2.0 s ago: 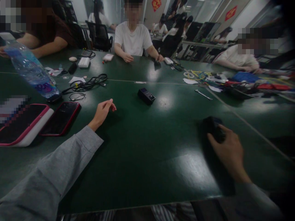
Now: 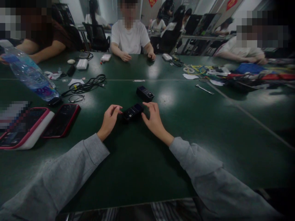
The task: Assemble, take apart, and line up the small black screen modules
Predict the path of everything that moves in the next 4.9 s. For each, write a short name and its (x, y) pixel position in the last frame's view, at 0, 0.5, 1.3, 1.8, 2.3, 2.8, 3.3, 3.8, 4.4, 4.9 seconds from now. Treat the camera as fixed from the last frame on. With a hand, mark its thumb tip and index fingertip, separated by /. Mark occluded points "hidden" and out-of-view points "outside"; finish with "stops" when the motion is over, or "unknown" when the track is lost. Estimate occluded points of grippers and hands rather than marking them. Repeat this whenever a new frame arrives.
left hand: (119, 107)/(122, 108) (129, 115)/(127, 110) (129, 115)/(127, 105) stops
right hand: (143, 113)/(142, 103) (137, 116)/(137, 105) stops

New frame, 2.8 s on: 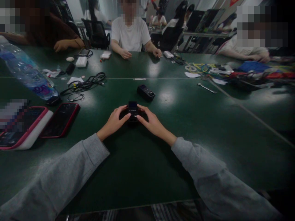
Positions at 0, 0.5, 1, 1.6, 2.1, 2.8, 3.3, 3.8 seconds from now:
left hand: (129, 115)/(129, 106) (129, 115)/(129, 106) (130, 115)/(128, 106) (130, 115)/(128, 106) (130, 115)/(129, 106) (130, 115)/(131, 107) (130, 115)/(130, 110) (130, 115)/(129, 114)

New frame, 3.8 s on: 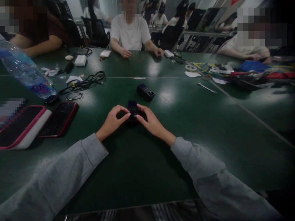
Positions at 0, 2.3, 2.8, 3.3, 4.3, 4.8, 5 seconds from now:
right hand: (137, 116)/(136, 104) (137, 116)/(137, 104) (137, 116)/(137, 104) (137, 116)/(136, 104) (137, 116)/(136, 104) (132, 126)/(135, 103) (132, 126)/(135, 103)

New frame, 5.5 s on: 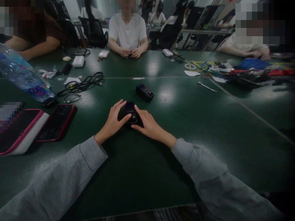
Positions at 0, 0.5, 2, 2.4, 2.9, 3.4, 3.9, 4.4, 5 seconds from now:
black screen module case: (131, 113) (131, 112) (113, 104) stops
black screen module case: (145, 93) (144, 93) (144, 108) (144, 108) (141, 110) (142, 110) (140, 112) (138, 112) (136, 112)
left hand: (131, 116)/(127, 102) (134, 126)/(139, 113) (141, 113)/(135, 104) (139, 110)/(134, 101) (140, 111)/(131, 103) (141, 115)/(131, 103) (138, 116)/(131, 101) (135, 116)/(130, 100) (134, 113)/(130, 102)
right hand: (131, 127)/(134, 104) (148, 106)/(148, 94) (144, 118)/(143, 103) (144, 117)/(144, 102) (142, 120)/(142, 103) (142, 116)/(144, 102) (143, 113)/(143, 104) (139, 113)/(139, 104) (138, 113)/(139, 103)

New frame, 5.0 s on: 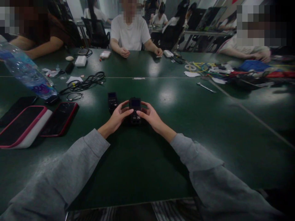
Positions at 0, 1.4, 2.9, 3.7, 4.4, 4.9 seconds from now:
black screen module case: (136, 110) (134, 111) (153, 96) stops
green circuit board with small screen: hidden hidden (133, 111) (131, 110) (139, 98) (139, 98)
left hand: (133, 111)/(130, 101) (128, 101)/(138, 109) (125, 101)/(136, 106) (122, 101)/(133, 107) (127, 102)/(135, 104) (137, 113)/(140, 115)
right hand: (137, 112)/(139, 102) (137, 111)/(139, 105) (152, 100)/(155, 91) (132, 120)/(132, 105) (138, 103)/(140, 93) (140, 102)/(140, 93)

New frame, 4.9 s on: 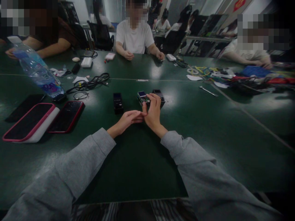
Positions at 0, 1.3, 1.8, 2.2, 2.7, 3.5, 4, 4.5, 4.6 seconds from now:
black screen module case: (118, 103) hidden (128, 107) (133, 106) stops
right hand: (145, 103)/(145, 94) (126, 120)/(124, 110) (129, 111)/(133, 100) (133, 111)/(135, 100) (133, 111)/(134, 99) (134, 109)/(135, 101) stops

